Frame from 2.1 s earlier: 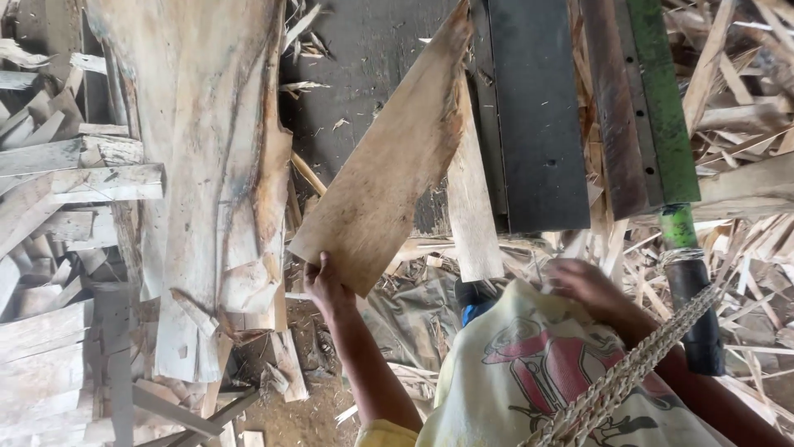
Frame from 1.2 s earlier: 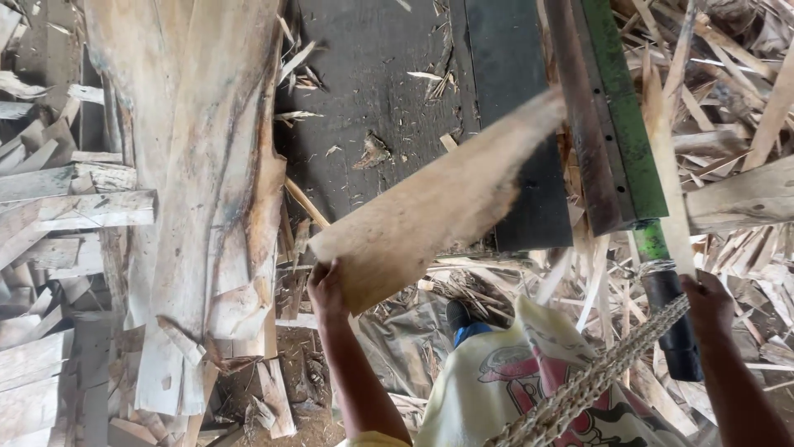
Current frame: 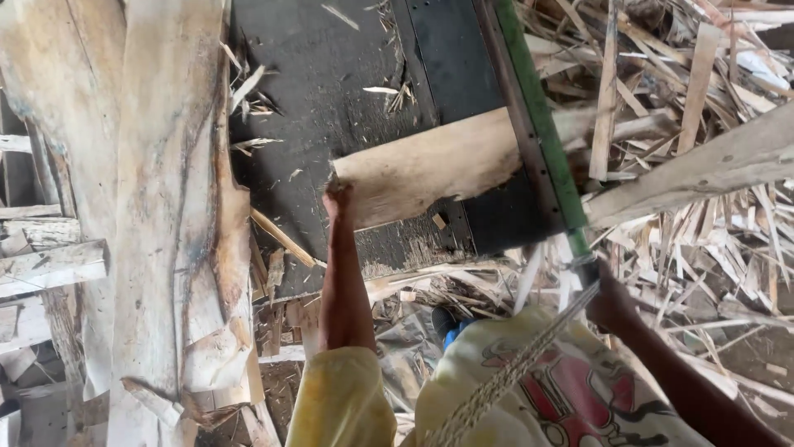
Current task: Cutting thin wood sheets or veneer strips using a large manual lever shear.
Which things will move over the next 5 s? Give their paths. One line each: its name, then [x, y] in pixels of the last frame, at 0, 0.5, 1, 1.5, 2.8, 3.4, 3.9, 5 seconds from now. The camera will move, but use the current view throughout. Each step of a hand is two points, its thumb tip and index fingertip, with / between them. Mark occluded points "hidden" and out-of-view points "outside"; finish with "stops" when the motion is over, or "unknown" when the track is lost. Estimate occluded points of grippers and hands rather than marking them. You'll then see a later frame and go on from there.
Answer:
green shear lever with blade: [546, 155] [573, 142] [587, 140] [576, 147] [603, 150] [563, 153] hidden hidden
short tapered veneer piece: [428, 168] [425, 161] [478, 156] [490, 134] [482, 181] [387, 243] [266, 307] outside
left hand: [351, 183]/[348, 175] [401, 229]/[389, 222] [468, 225]/[458, 218] [493, 202]/[486, 200] [460, 254]/[460, 246] [418, 298]/[410, 282] [365, 331]/[359, 309] [161, 337]/[149, 329]
right hand: [594, 287]/[593, 264] [603, 298]/[619, 272] [610, 291]/[628, 256] [597, 292]/[614, 246] [616, 304]/[632, 280] [608, 291]/[625, 278] [528, 296]/[517, 284] [294, 317]/[298, 309]

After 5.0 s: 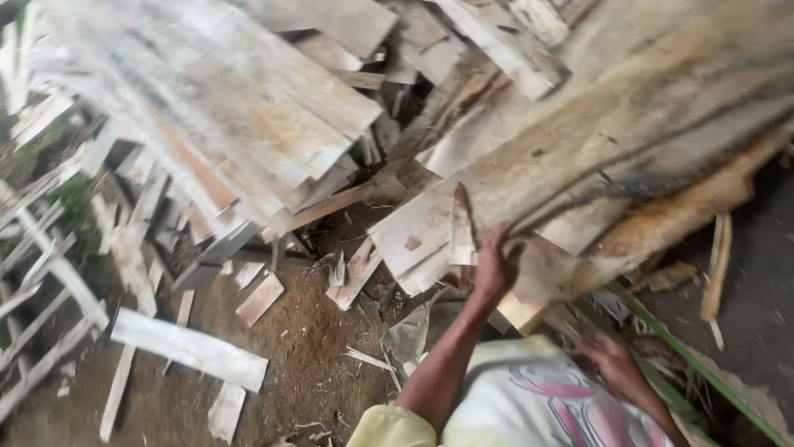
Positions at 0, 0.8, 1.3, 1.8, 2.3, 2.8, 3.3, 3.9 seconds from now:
wide bark-edged veneer sheet: [620, 130] [620, 130] [620, 130] [620, 130] [609, 178] [674, 190] [679, 206] [672, 205]
small wood scrap: [462, 226] [459, 229] [502, 260] hidden hidden hidden hidden hidden
left hand: [522, 248]/[513, 224] [454, 255]/[436, 232] [505, 268]/[511, 253] [384, 237]/[355, 231] [397, 278]/[394, 280] [489, 316]/[494, 317] [573, 328]/[591, 349] [525, 274]/[548, 286]
right hand: [581, 343]/[574, 331] [573, 350]/[573, 336] [544, 350]/[540, 336] [527, 354]/[528, 335] [537, 303]/[538, 287] [641, 278]/[639, 266] [695, 302]/[715, 299] [707, 337]/[699, 328]

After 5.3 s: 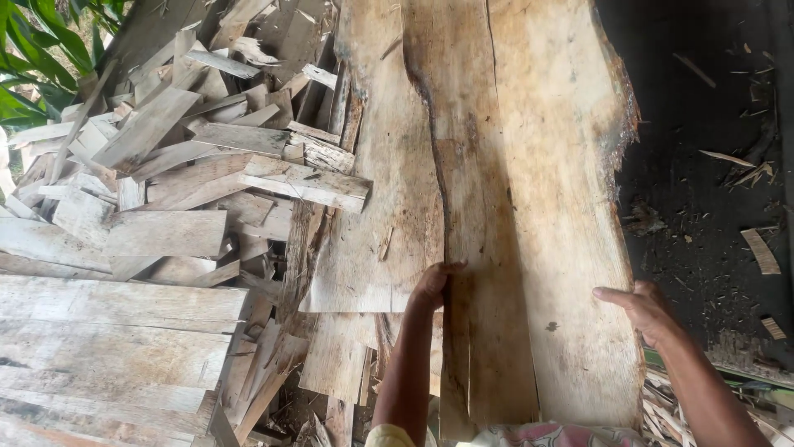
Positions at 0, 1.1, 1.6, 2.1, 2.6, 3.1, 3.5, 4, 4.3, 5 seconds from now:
wide bark-edged veneer sheet: [540, 186] [548, 189] [552, 193] [555, 185] [573, 172] [680, 213] [648, 201] [700, 240] [675, 236] outside
long dark-edged veneer strip: hidden hidden hidden hidden [476, 176] [469, 185] [482, 172] [459, 208] [479, 206] [479, 206]
left hand: [464, 264]/[468, 264] [472, 245]/[469, 250] [460, 237]/[459, 238] [501, 177]/[503, 160] [502, 153]/[505, 134] [512, 168]/[502, 147] [565, 327]/[555, 287] [518, 323]/[515, 296] [636, 383]/[637, 375] outside/[763, 418]
right hand: [597, 293]/[621, 296] [612, 261]/[610, 260] [612, 268]/[616, 272] [595, 222]/[631, 221] [594, 237]/[625, 260] [713, 244]/[722, 249] [662, 382]/[674, 370] [777, 419]/[772, 410] [708, 408]/[693, 387] outside

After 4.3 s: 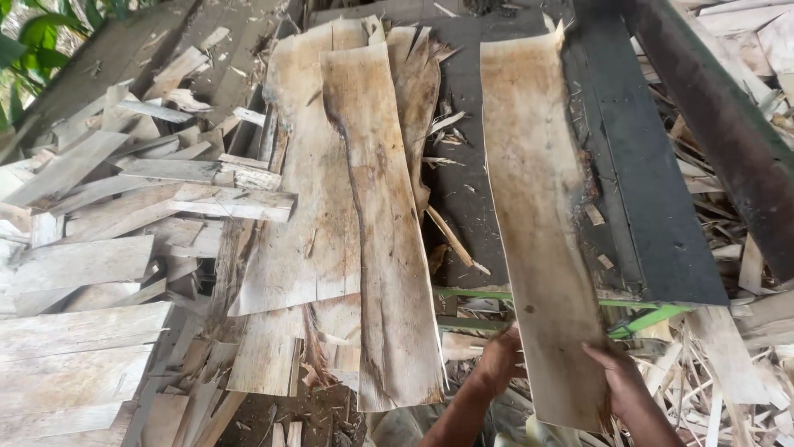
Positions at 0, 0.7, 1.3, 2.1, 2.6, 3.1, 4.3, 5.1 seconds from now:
green shear lever with blade: [726, 130] [726, 130] [767, 190] [756, 182] [765, 182] [729, 221] [754, 207] [756, 194]
wide bark-edged veneer sheet: [540, 217] [632, 220] [643, 220] [645, 194] [614, 193] [624, 208] [661, 208] [648, 202]
left hand: [520, 323]/[530, 325] [640, 382]/[624, 340] [623, 417]/[601, 358] [641, 369]/[629, 324] [610, 354]/[605, 334] [608, 349]/[599, 320] [681, 331]/[667, 297] [652, 356]/[630, 330]
right hand: [587, 343]/[583, 335] [683, 381]/[682, 362] outside outside outside [793, 388]/outside outside outside

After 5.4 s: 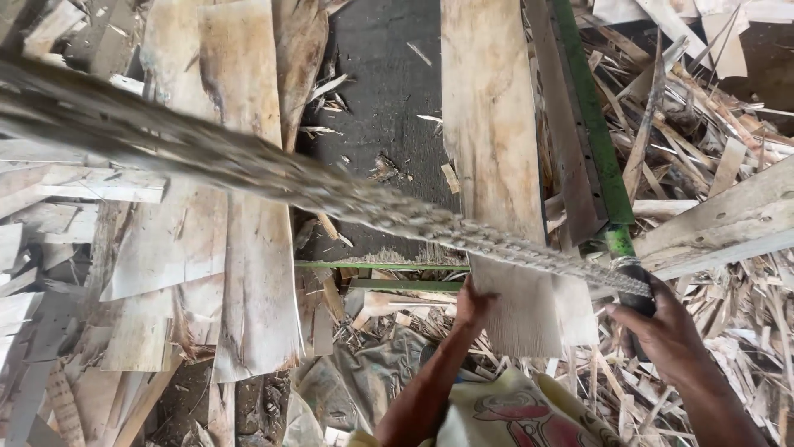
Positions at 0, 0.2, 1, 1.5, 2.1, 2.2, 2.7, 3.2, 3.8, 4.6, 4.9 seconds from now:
green shear lever with blade: [593, 149] [597, 147] [587, 167] [576, 172] [591, 166] [598, 161] [578, 155] [579, 153] [587, 162] [582, 148] [580, 144]
wide bark-edged veneer sheet: [496, 155] [495, 153] [509, 156] [519, 128] [483, 145] [490, 137] [472, 146] [475, 125] [472, 166] [464, 163] [464, 163]
left hand: [500, 291]/[484, 267] [494, 270]/[477, 262] [507, 272]/[475, 256] [514, 216]/[495, 205] [463, 255]/[437, 239] [488, 272]/[444, 245] [541, 288]/[490, 262] [486, 275]/[480, 278] [447, 311]/[445, 287] [460, 300]/[459, 285] [471, 305]/[470, 289]
right hand: [612, 307]/[625, 270] [616, 310]/[622, 285] [598, 316]/[617, 292] [579, 312]/[594, 302] [600, 313]/[621, 297] [602, 311]/[624, 295] [589, 306]/[608, 300] [592, 309]/[617, 300] [590, 305]/[615, 300] [589, 294]/[603, 286] [621, 296]/[601, 290]

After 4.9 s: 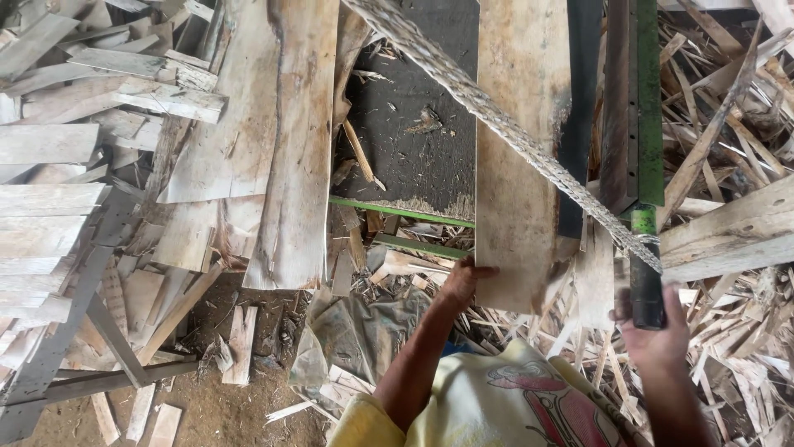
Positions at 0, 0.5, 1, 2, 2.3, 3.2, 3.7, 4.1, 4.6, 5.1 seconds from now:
green shear lever with blade: [641, 130] [643, 150] [643, 150] [643, 150] [643, 150] [643, 150] [643, 150] [643, 150] [662, 152] [663, 141]
wide bark-edged veneer sheet: [521, 124] [540, 175] [529, 178] [237, 166] [1, 212] [1, 212] [1, 212] [1, 212] [1, 212] hidden
long dark-edged veneer strip: [300, 118] [300, 118] [300, 118] [300, 118] [300, 118] [316, 140] [374, 138] [541, 163] [550, 152] [558, 140]
left hand: [494, 271]/[495, 259] [509, 231]/[519, 240] [524, 234]/[518, 223] [120, 183]/[129, 188] [146, 232]/[160, 236] [291, 270]/[300, 266] [366, 270]/[369, 257] [480, 286]/[490, 282] [494, 305]/[505, 299] [525, 276]/[522, 272]
right hand: [651, 283]/[630, 278] [564, 361]/[560, 350] [549, 402]/[551, 397] [285, 200]/[286, 183] [178, 205]/[171, 181] [333, 250]/[361, 233] [403, 245]/[414, 231] [544, 293]/[563, 295] [679, 311]/[651, 293] [647, 305]/[652, 290]

